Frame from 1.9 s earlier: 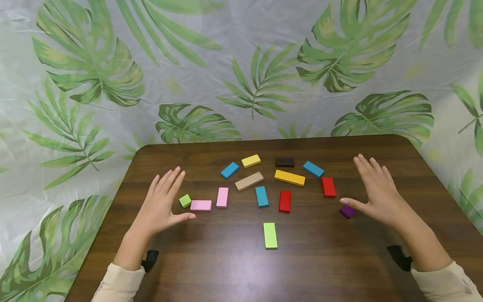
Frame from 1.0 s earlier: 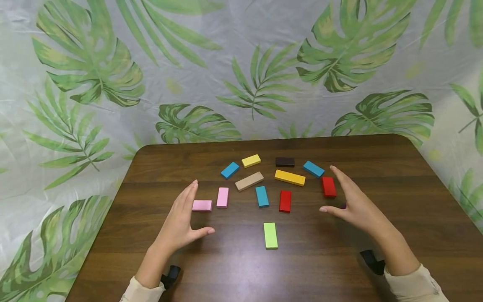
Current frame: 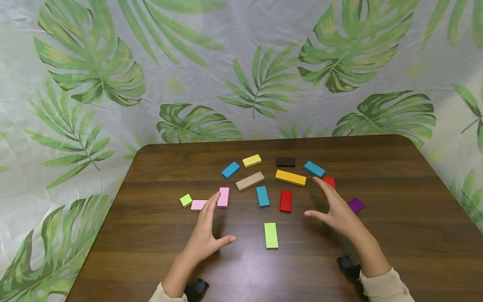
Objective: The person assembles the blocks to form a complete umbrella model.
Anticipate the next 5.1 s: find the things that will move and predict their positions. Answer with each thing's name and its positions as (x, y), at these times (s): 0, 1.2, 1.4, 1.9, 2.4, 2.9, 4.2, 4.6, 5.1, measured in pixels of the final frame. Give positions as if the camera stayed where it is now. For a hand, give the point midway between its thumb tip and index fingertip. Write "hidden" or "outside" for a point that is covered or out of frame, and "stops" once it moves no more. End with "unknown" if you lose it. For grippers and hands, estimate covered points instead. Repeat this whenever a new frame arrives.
red block: (286, 201) (286, 201) (286, 201) (286, 201) (286, 201) (285, 202) (277, 208) stops
left hand: (231, 215) (257, 226) (261, 229) (268, 233) (271, 233) (273, 232) (278, 231) stops
right hand: (311, 193) (296, 200) (294, 200) (292, 200) (290, 200) (290, 200) (282, 206) (281, 205) unknown

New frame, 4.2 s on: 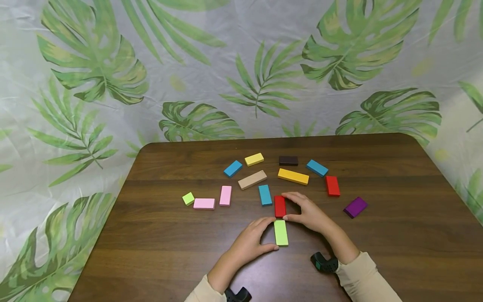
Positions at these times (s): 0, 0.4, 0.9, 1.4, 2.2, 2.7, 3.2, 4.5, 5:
left hand: (280, 230) (281, 230) (280, 229) (281, 228) (281, 229) (281, 231) (281, 231) (269, 210) (263, 201)

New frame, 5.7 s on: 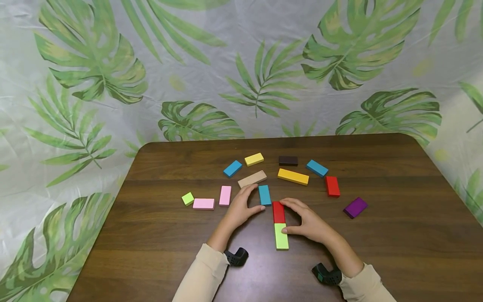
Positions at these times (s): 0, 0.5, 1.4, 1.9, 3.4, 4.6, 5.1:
blue block: (265, 195) (265, 195) (268, 188) (272, 190) (276, 192) stops
left hand: (264, 195) (267, 194) (270, 187) (272, 186) (276, 188) (277, 198) (277, 199)

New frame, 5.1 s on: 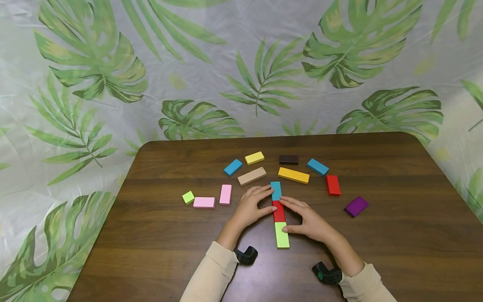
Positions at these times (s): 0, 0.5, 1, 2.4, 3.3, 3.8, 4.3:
long tan wooden block: (252, 175) (252, 175) (252, 175) (253, 175) (257, 178) (261, 180) (261, 180)
left hand: (278, 198) (277, 200) (278, 201) (250, 177) (253, 179) (256, 180) (257, 179)

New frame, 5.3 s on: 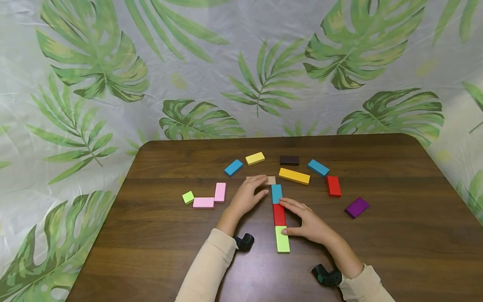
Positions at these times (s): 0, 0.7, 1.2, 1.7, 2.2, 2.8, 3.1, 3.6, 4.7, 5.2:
left hand: (271, 183) (277, 194) stops

